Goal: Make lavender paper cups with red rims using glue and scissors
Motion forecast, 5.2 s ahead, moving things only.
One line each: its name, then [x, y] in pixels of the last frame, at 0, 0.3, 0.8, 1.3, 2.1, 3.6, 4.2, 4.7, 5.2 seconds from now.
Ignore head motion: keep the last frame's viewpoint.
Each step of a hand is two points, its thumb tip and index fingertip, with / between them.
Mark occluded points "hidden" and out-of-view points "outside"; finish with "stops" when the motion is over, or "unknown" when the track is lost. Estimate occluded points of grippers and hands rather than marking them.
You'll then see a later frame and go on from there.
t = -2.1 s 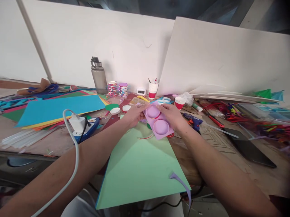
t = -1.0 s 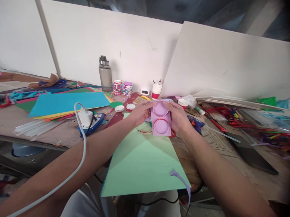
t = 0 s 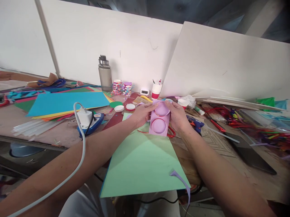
lavender paper strip with two red cup rings: [160, 118] [159, 118] [158, 118] [157, 117] [156, 113] [155, 140] [150, 147] stops
small lavender paper piece with one red cup ring: hidden hidden hidden hidden hidden [144, 115] [144, 115] [147, 116] [156, 107]
left hand: [162, 104]/[162, 106] [162, 104]/[161, 106] [161, 105]/[160, 105] [160, 104]/[158, 102] [156, 99]/[154, 102] [137, 91]/[138, 95] [147, 108]/[145, 108] [148, 119]/[149, 112] [157, 114]/[157, 98]
right hand: [164, 99]/[162, 103] [164, 99]/[161, 103] [163, 100]/[163, 105] [164, 100]/[161, 105] [161, 102]/[162, 108] [151, 127]/[149, 128] [156, 112]/[155, 116] [157, 116]/[157, 118] [156, 106]/[159, 106]

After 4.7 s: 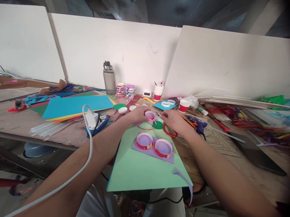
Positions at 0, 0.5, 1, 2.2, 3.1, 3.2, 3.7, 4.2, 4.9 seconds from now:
lavender paper strip with two red cup rings: [154, 146] [154, 146] [154, 146] [157, 124] [159, 109] [158, 109] [155, 102] [159, 110] [162, 99]
small lavender paper piece with one red cup ring: [149, 117] [158, 107] [154, 106] hidden hidden hidden [151, 118] stops
left hand: [151, 120]/[152, 113] [159, 115]/[159, 100] [156, 103]/[152, 104] [163, 111]/[162, 117] [160, 108]/[160, 101] [160, 108]/[160, 101] [154, 99]/[149, 95] [151, 97]/[152, 101] [151, 100]/[153, 99]
right hand: [159, 116]/[160, 119] [158, 107]/[161, 107] [160, 106]/[163, 109] [162, 112]/[158, 115] [168, 99]/[166, 100] [167, 100]/[167, 99] [162, 104]/[164, 109] [165, 107]/[168, 111] [172, 97]/[175, 101]

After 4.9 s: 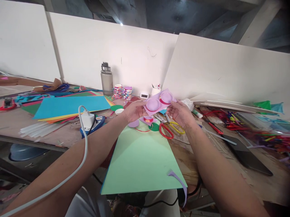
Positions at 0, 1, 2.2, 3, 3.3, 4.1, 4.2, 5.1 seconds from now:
lavender paper strip with two red cup rings: [159, 101] [155, 109] [157, 108] [148, 105] [147, 105] [144, 104] [145, 104] [147, 103]
blue hot glue gun: [195, 126] [195, 126] [195, 126] [192, 124] [186, 120] [162, 106] stops
left hand: [148, 102]/[150, 101] [152, 106]/[158, 107] [154, 106]/[159, 109] [148, 102]/[149, 104] [147, 102]/[148, 104] [140, 100]/[144, 101] [142, 101]/[146, 101] [145, 101]/[150, 101]
right hand: [168, 100]/[171, 104] [164, 107]/[164, 104] [159, 111]/[155, 106] [190, 126]/[192, 125] unknown

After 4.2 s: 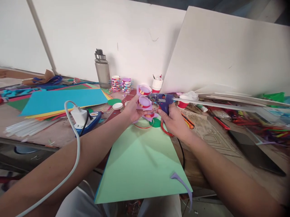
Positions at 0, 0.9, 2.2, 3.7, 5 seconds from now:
lavender paper strip with two red cup rings: [145, 98] [148, 97] [149, 95] [146, 90] [151, 88]
blue hot glue gun: [164, 100] [166, 102] [167, 101] [160, 104] [165, 102]
left hand: [141, 94]/[146, 94] [145, 94]/[150, 94] [146, 93]/[150, 93] [141, 90]/[148, 90] [140, 88]/[151, 93]

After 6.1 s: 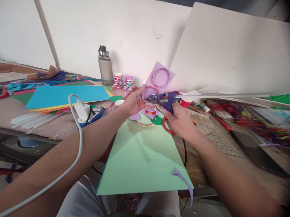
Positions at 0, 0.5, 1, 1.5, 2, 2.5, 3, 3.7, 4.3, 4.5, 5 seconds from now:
lavender paper strip with two red cup rings: [156, 86] [160, 89] [157, 87] [158, 89] [149, 90] [155, 95] [150, 89] [148, 84] [152, 88] stops
blue hot glue gun: [165, 99] [168, 98] [166, 100] [166, 101] [171, 97] [169, 98] [173, 97] [171, 97] stops
left hand: [144, 82]/[154, 89] [149, 88]/[158, 95] [146, 85]/[153, 90] [150, 88]/[154, 92] [143, 87]/[148, 90] [151, 92]/[158, 95] [148, 88]/[151, 88] [149, 90]/[151, 88] [153, 92]/[156, 90] stops
right hand: [162, 109]/[160, 103] [163, 108]/[162, 101] [164, 109]/[162, 104] [163, 109]/[161, 103] [167, 106]/[167, 100] [164, 106]/[164, 102] [169, 105]/[169, 100] [167, 106]/[168, 101] [167, 106]/[167, 101] stops

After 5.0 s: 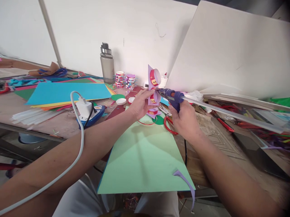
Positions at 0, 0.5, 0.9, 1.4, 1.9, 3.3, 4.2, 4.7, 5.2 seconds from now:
lavender paper strip with two red cup rings: [154, 86] [151, 83] [151, 83] [155, 89] [155, 89] [158, 81] [156, 88] [161, 89] [161, 88]
left hand: [156, 90]/[157, 89] [155, 88]/[155, 87] [155, 88]/[154, 87] [155, 90]/[160, 91] [154, 88]/[158, 90] [145, 79]/[157, 87] [148, 84]/[159, 89] [151, 88]/[162, 92] [151, 89]/[163, 92]

